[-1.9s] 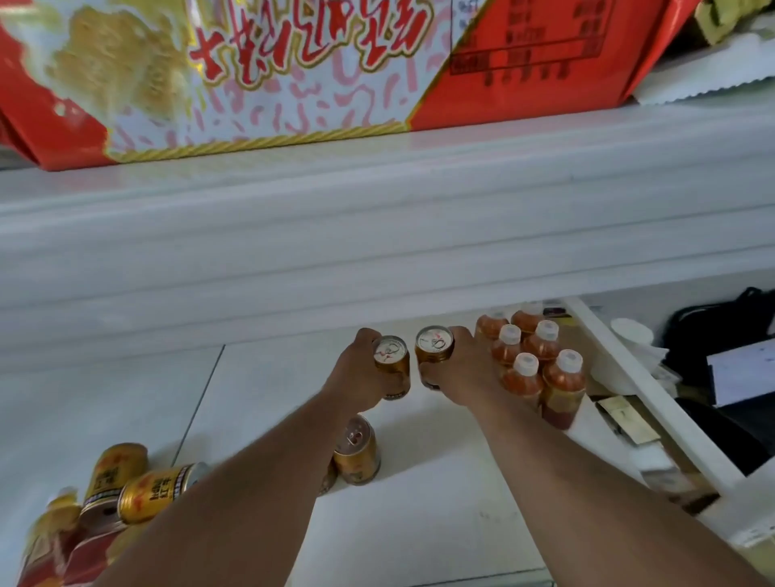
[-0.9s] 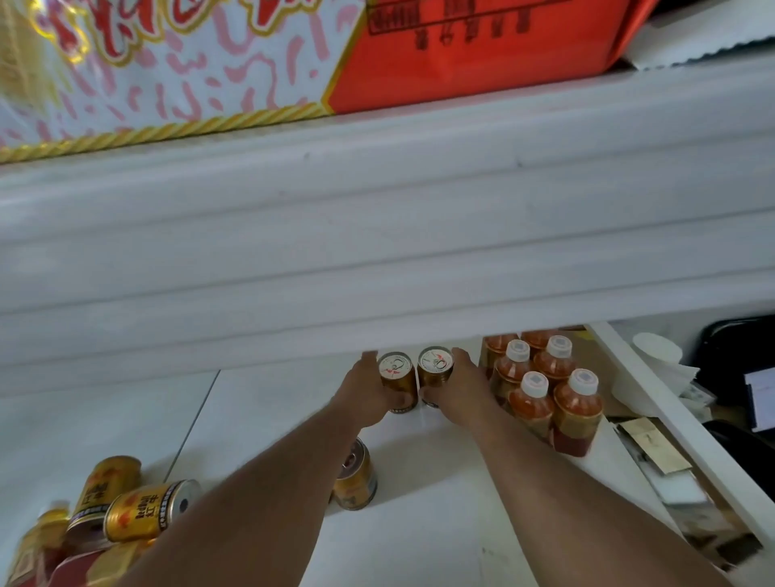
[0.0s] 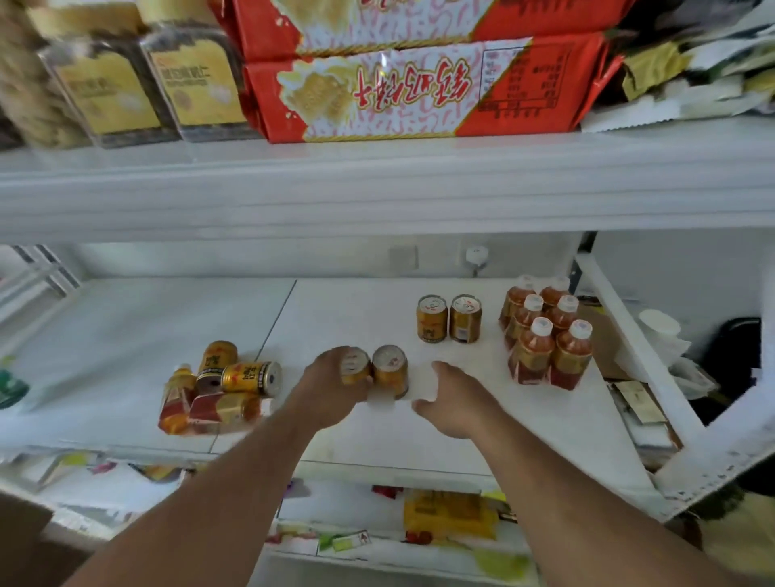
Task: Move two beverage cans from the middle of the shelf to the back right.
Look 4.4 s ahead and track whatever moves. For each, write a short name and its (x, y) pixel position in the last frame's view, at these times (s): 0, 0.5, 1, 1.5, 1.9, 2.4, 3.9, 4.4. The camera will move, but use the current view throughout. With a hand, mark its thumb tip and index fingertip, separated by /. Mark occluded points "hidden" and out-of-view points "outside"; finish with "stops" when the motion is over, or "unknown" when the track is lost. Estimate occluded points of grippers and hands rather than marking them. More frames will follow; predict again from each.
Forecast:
gold beverage can: (355, 368) (355, 368) (355, 368) (355, 368) (353, 372) (351, 369) (345, 553) (443, 539)
gold beverage can: (390, 370) (390, 370) (390, 370) (390, 370) (391, 370) (397, 365) (435, 546) (535, 538)
left hand: (366, 377)/(361, 364) (357, 437)/(328, 390) (301, 453)/(283, 400) (330, 413)/(307, 362) (353, 395)/(331, 347) (359, 389)/(354, 355) outside/(344, 538) outside/(443, 500)
right hand: (410, 399)/(434, 365) (393, 439)/(426, 397) (338, 457)/(390, 412) (354, 408)/(397, 377) (373, 388)/(405, 355) (375, 376)/(404, 346) outside/(447, 501) (507, 574)/(540, 488)

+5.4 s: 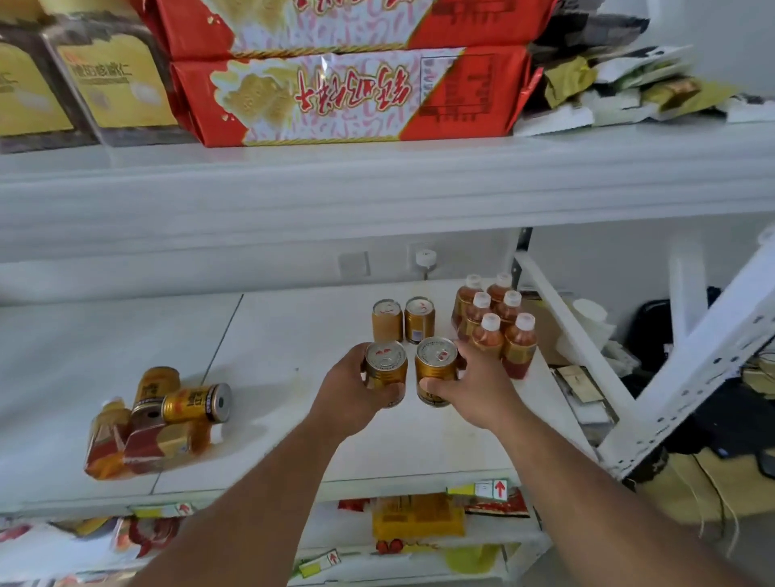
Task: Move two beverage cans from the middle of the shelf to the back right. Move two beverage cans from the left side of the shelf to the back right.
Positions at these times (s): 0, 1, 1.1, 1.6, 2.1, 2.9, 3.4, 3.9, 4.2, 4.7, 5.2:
gold beverage can: (385, 370) (387, 343) stops
gold beverage can: (436, 369) (422, 343) stops
gold beverage can: (155, 393) (155, 393) (155, 393) (155, 393) (155, 393) (155, 393) (155, 393) (155, 393) (155, 393) (158, 395) (171, 399)
left hand: (401, 391)/(385, 350) (399, 363)/(381, 335) (398, 361)/(380, 334) (389, 356)/(356, 324) (360, 408)/(339, 363) (220, 554)/(192, 485) outside/(71, 526) (106, 484)/(102, 445) (112, 425)/(106, 419) (134, 383)/(119, 392) (174, 381)/(151, 386)
right hand: (419, 382)/(434, 346) (410, 353)/(422, 329) (408, 353)/(423, 329) (410, 354)/(428, 337) (377, 406)/(398, 361) (241, 558)/(280, 473) outside/(172, 504) (139, 477)/(177, 440) (153, 439)/(183, 403) (165, 410)/(191, 374) (183, 417)/(198, 388)

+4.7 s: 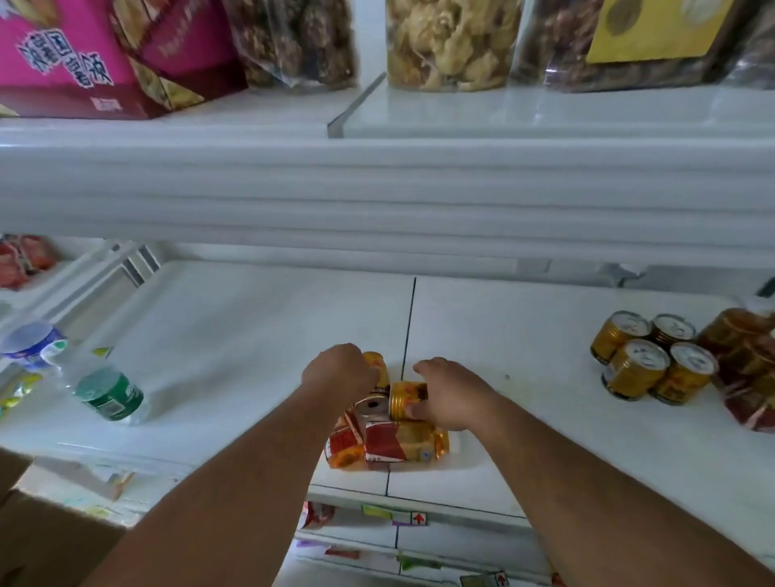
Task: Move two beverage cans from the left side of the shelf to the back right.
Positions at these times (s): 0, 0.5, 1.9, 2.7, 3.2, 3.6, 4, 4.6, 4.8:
gold beverage can: (374, 384) (377, 387) (502, 426) outside outside outside (718, 448) (660, 411) (648, 405)
gold beverage can: (411, 399) (408, 398) (597, 423) outside outside outside outside (711, 415) (704, 411)
left hand: (367, 370)/(355, 379) (397, 372)/(370, 373) (546, 447)/(501, 393) outside outside outside (767, 473)/(732, 417) (690, 437)/(667, 393) (678, 430)/(651, 387)
right hand: (405, 407)/(415, 368) (413, 415)/(413, 382) (592, 439)/(597, 398) outside outside outside outside (696, 429)/(713, 393) (685, 427)/(707, 393)

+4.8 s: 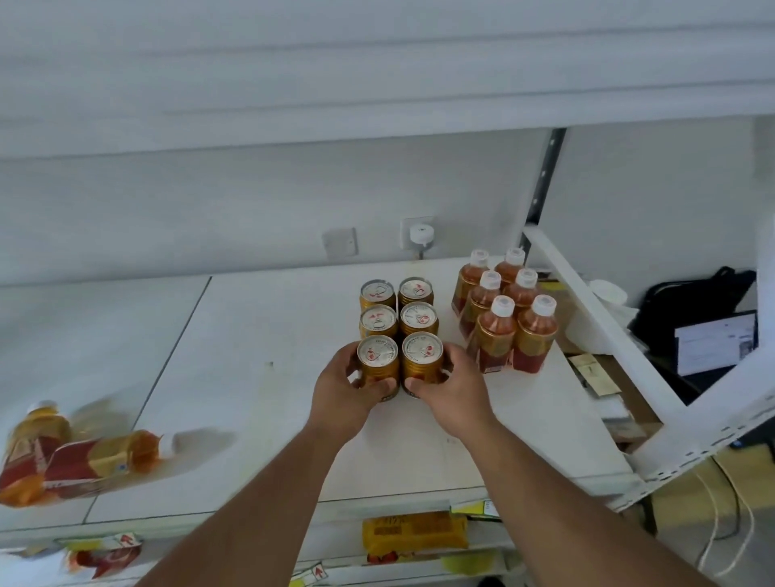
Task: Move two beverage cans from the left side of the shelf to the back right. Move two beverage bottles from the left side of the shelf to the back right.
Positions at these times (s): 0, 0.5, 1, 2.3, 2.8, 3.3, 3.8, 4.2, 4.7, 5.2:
amber tea bottle with white cap: (33, 456) (33, 456) (33, 456) (33, 456) (33, 456) (33, 452) (55, 450) (44, 422) (53, 380) (93, 457)
amber tea bottle with white cap: (107, 462) (107, 462) (107, 462) (107, 462) (107, 462) (107, 454) (119, 440) (129, 418) (155, 398) (212, 515)
left hand: (392, 386)/(371, 348) (374, 392)/(336, 342) (352, 445)/(325, 382) outside outside outside (41, 432)/(17, 463) (21, 426)/(18, 431) (15, 395)/(8, 377) (40, 524)/(39, 456)
right hand: (404, 381)/(429, 345) (417, 384)/(444, 359) (376, 451)/(404, 385) outside (28, 541)/(108, 503) (75, 466)/(112, 466) (84, 418)/(120, 436) (88, 413)/(122, 419) (101, 407)/(151, 384) (141, 551)/(189, 524)

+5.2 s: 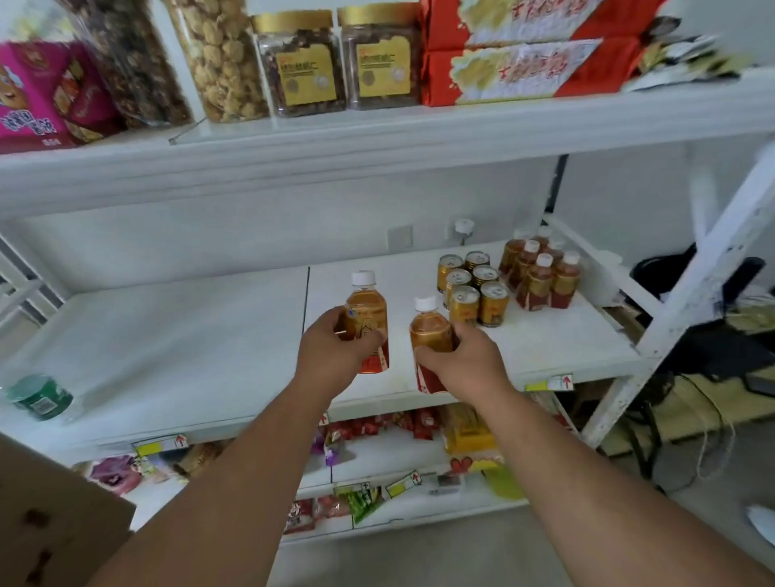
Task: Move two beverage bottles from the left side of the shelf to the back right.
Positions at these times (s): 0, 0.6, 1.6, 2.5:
amber tea bottle with white cap: (366, 323) (449, 391) (638, 352) (570, 297)
amber tea bottle with white cap: (431, 345) (539, 436) (732, 380) (621, 294)
left hand: (380, 331)/(361, 311) (475, 413)/(447, 381) (683, 364)/(638, 337) (593, 302)/(574, 285)
right hand: (416, 349)/(428, 343) (519, 445)/(529, 427) (720, 389)/(712, 377) (607, 300)/(613, 286)

